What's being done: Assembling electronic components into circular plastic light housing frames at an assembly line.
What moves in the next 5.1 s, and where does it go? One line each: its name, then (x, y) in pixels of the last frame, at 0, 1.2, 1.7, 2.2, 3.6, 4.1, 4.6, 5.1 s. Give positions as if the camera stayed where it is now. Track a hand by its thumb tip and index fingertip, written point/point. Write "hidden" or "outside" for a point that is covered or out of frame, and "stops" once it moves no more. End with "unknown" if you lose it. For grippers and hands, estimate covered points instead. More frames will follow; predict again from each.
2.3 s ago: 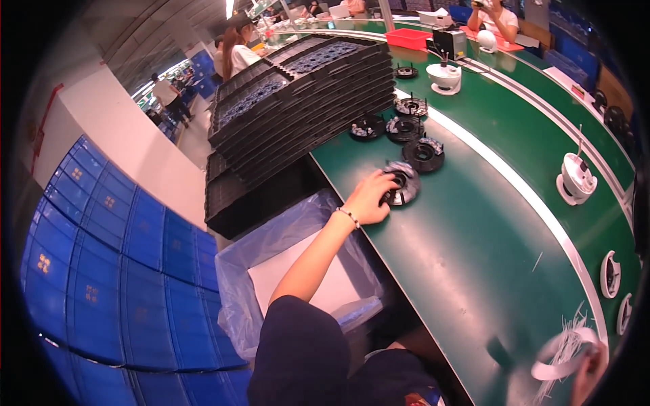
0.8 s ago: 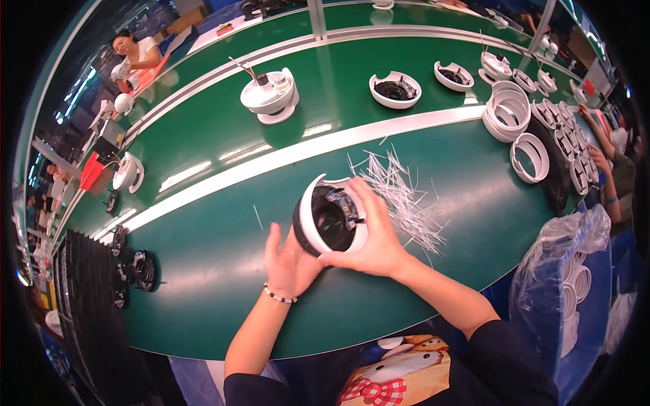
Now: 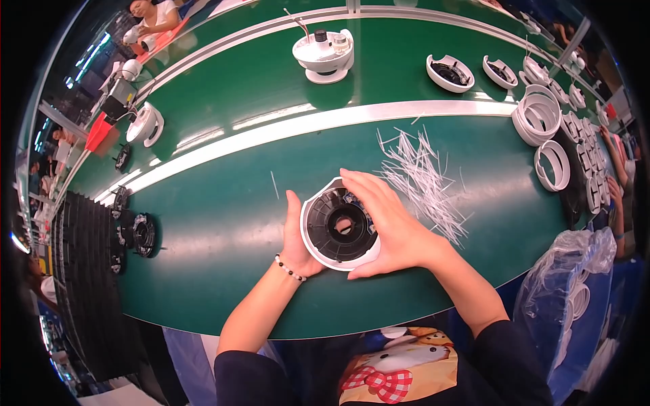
black round disc with circuit board: (340, 224) (245, 96) (426, 66) stops
white plastic housing ring: (340, 225) (245, 96) (426, 65) stops
black round disc with circuit board: (144, 234) (144, 234) (144, 234) (179, 230) (335, 187) (340, 214) stops
white plastic housing ring: (552, 165) (557, 164) (555, 171) hidden (364, 179) (339, 216) (338, 220) (355, 207)
left hand: (285, 189)/(346, 189) (230, 88)/(240, 88) (163, 166)/(144, 160) (210, 223)/(197, 209) (323, 196)/(310, 172) (283, 191)/(337, 186) (294, 192)/(337, 186) (292, 194)/(332, 184)
right hand: (355, 268)/(350, 180) (541, 168)/(548, 162) (555, 181)/(557, 183) unknown

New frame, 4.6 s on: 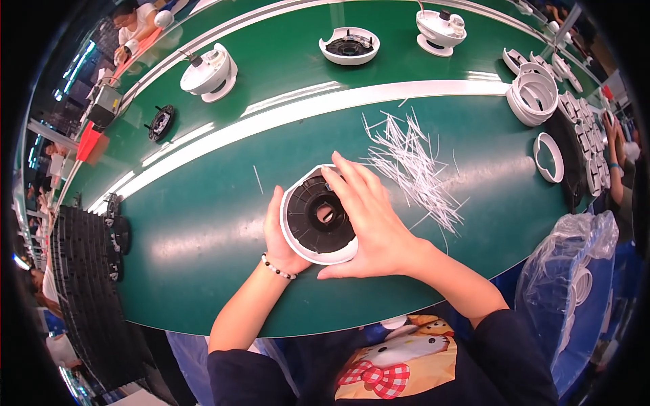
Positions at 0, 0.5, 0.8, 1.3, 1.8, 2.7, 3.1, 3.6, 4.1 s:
black round disc with circuit board: (321, 214) (319, 210) (318, 212) (317, 216) (321, 216) (158, 131) (198, 97) stops
white plastic housing ring: (321, 215) (337, 201) (322, 212) (319, 217) (321, 216) (159, 129) (198, 94) stops
black round disc with circuit board: (161, 124) (161, 124) (161, 124) (161, 124) (161, 124) (161, 124) (161, 124) (280, 53) (275, 72)
white plastic housing ring: (548, 157) (548, 157) (548, 157) (548, 157) (548, 157) (548, 157) (550, 161) (550, 180) (542, 202)
left hand: (276, 187)/(322, 177) (274, 189)/(315, 176) (274, 188)/(315, 177) (271, 189)/(321, 179) (284, 198)/(323, 181) (147, 143)/(154, 135) (194, 92)/(184, 74) (239, 75)/(227, 82) (258, 113)/(253, 108)
right hand: (329, 263)/(327, 170) (337, 258)/(355, 149) (327, 258)/(334, 167) (328, 262)/(324, 177) (324, 259)/(334, 174) (534, 159)/(552, 144) (533, 168)/(537, 169) (535, 184)/(549, 176) (533, 223)/(540, 204)

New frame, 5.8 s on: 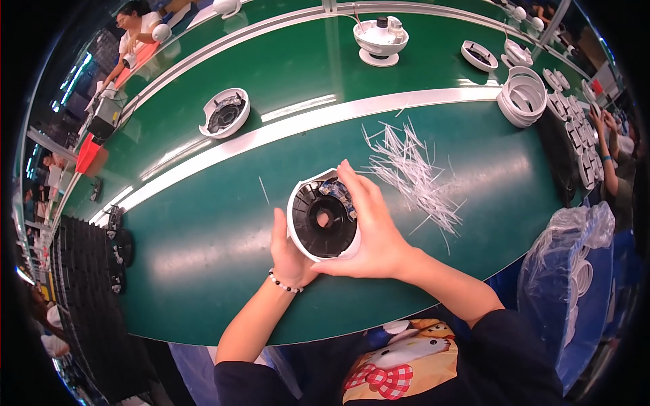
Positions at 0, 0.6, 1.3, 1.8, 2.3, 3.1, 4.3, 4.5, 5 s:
black round disc with circuit board: (324, 217) (329, 229) (190, 147) (200, 124) stops
white plastic housing ring: (324, 217) (328, 229) (192, 143) (200, 123) stops
black round disc with circuit board: hidden hidden hidden (127, 245) (142, 243) (229, 203) (317, 233) stops
white plastic housing ring: hidden (528, 94) (541, 88) (543, 103) (541, 108) (352, 265) (324, 227) stops
left hand: (271, 205)/(322, 188) (293, 220)/(325, 199) (161, 161)/(176, 150) (163, 158)/(143, 158) (158, 233)/(148, 235) (211, 197)/(209, 191) (273, 202)/(313, 195) stops
right hand: (323, 262)/(347, 165) (328, 268)/(340, 193) (508, 99)/(520, 83) (546, 124)/(548, 121) (532, 87)/(534, 81) (363, 294)/(332, 214) (330, 280)/(337, 173) (328, 285)/(325, 191) (334, 278)/(326, 186)

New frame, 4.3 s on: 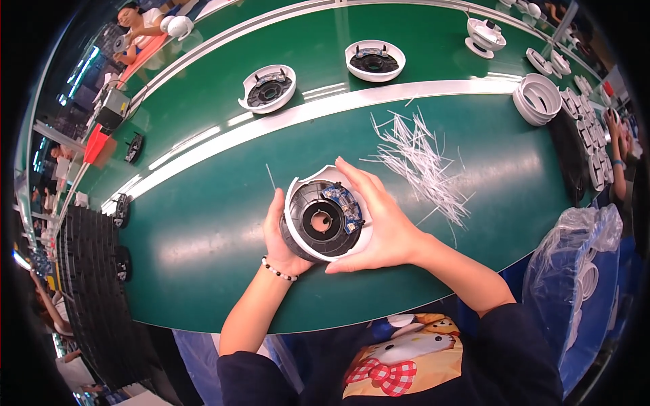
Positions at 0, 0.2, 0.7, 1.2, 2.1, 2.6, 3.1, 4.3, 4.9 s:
black round disc with circuit board: (322, 219) (322, 220) (324, 219) (322, 221) (246, 103) (298, 70) stops
white plastic housing ring: (328, 213) (326, 219) (328, 218) (322, 220) (248, 100) (297, 69) stops
black round disc with circuit board: (123, 264) (123, 264) (123, 264) (123, 264) (123, 264) (123, 264) (148, 244) (321, 173) (338, 206)
white plastic housing ring: hidden hidden hidden (538, 99) (547, 99) (550, 103) (555, 111) (384, 166) (342, 202)
left hand: (279, 188)/(320, 182) (276, 192)/(316, 182) (277, 193)/(319, 181) (265, 200)/(315, 188) (215, 103)/(230, 96) (170, 144)/(157, 143) (157, 242)/(145, 246) (326, 185)/(307, 164) (291, 188)/(327, 174)
right hand: (334, 268)/(344, 160) (332, 273)/(331, 178) (338, 266)/(333, 173) (329, 269)/(328, 177) (552, 134)/(553, 120) unknown

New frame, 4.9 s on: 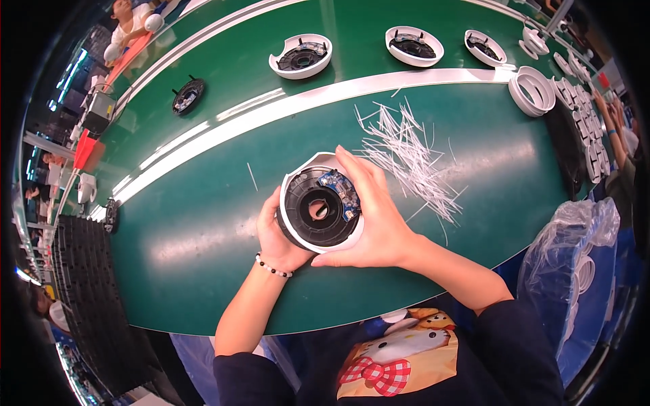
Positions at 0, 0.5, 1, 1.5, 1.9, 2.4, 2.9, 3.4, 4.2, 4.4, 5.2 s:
black round disc with circuit board: (319, 207) (316, 207) (319, 207) (322, 208) (318, 192) (184, 125) (209, 102) stops
white plastic housing ring: (322, 203) (332, 198) (319, 207) (321, 207) (316, 187) (186, 123) (209, 99) stops
black round disc with circuit board: (189, 96) (189, 96) (189, 96) (189, 96) (189, 96) (189, 96) (274, 56) (281, 90) (291, 188) (305, 206) (306, 227)
white plastic housing ring: hidden hidden hidden hidden (554, 96) (549, 95) (537, 96) (385, 176) (314, 192) (315, 203) (303, 228)
left hand: (272, 188)/(310, 171) (272, 188)/(313, 173) (255, 188)/(318, 173) (278, 192)/(317, 175) (267, 183)/(296, 161) (160, 132)/(171, 128) (254, 59)/(236, 45) (271, 101)/(266, 89) (303, 205)/(285, 175) (272, 233)/(306, 177) (243, 193)/(309, 183)
right hand: (322, 261)/(344, 150) (336, 258)/(349, 147) (331, 253)/(327, 173) (317, 252)/(338, 167) (325, 263)/(366, 161) (515, 99)/(531, 84) (529, 104)/(536, 108) (375, 238)/(387, 234) (302, 236)/(347, 140) (311, 249)/(343, 144) (322, 273)/(302, 182)

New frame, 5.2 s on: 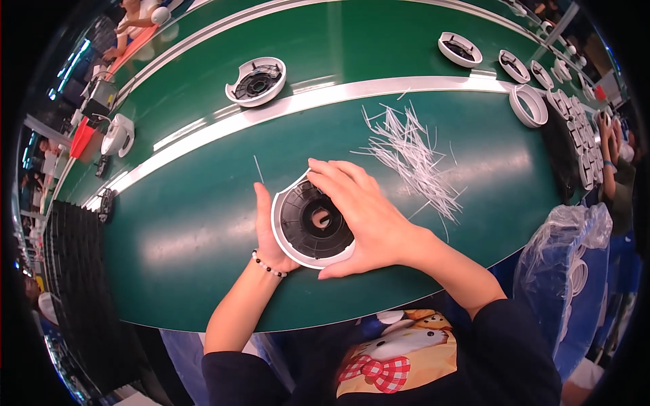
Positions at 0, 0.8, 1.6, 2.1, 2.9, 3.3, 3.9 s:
black round disc with circuit board: (316, 218) (319, 215) (209, 105) (268, 73) stops
white plastic housing ring: (315, 218) (318, 213) (211, 101) (268, 71) stops
black round disc with circuit board: (106, 205) (106, 205) (106, 205) (106, 205) (170, 206) (219, 163) (333, 169)
white plastic housing ring: (529, 105) (529, 105) (529, 105) (546, 115) (358, 225) (338, 237) (345, 166)
left hand: (252, 184)/(318, 177) (278, 195)/(317, 177) (187, 108)/(199, 101) (147, 142)/(127, 137) (171, 194)/(154, 172) (203, 155)/(198, 151) (335, 209)/(312, 156)
right hand: (329, 266)/(315, 172) (324, 259)/(327, 161) (522, 116)/(526, 101) (550, 115)/(549, 117) (377, 266)/(379, 261) (346, 281)/(319, 204) (331, 215)/(376, 121)

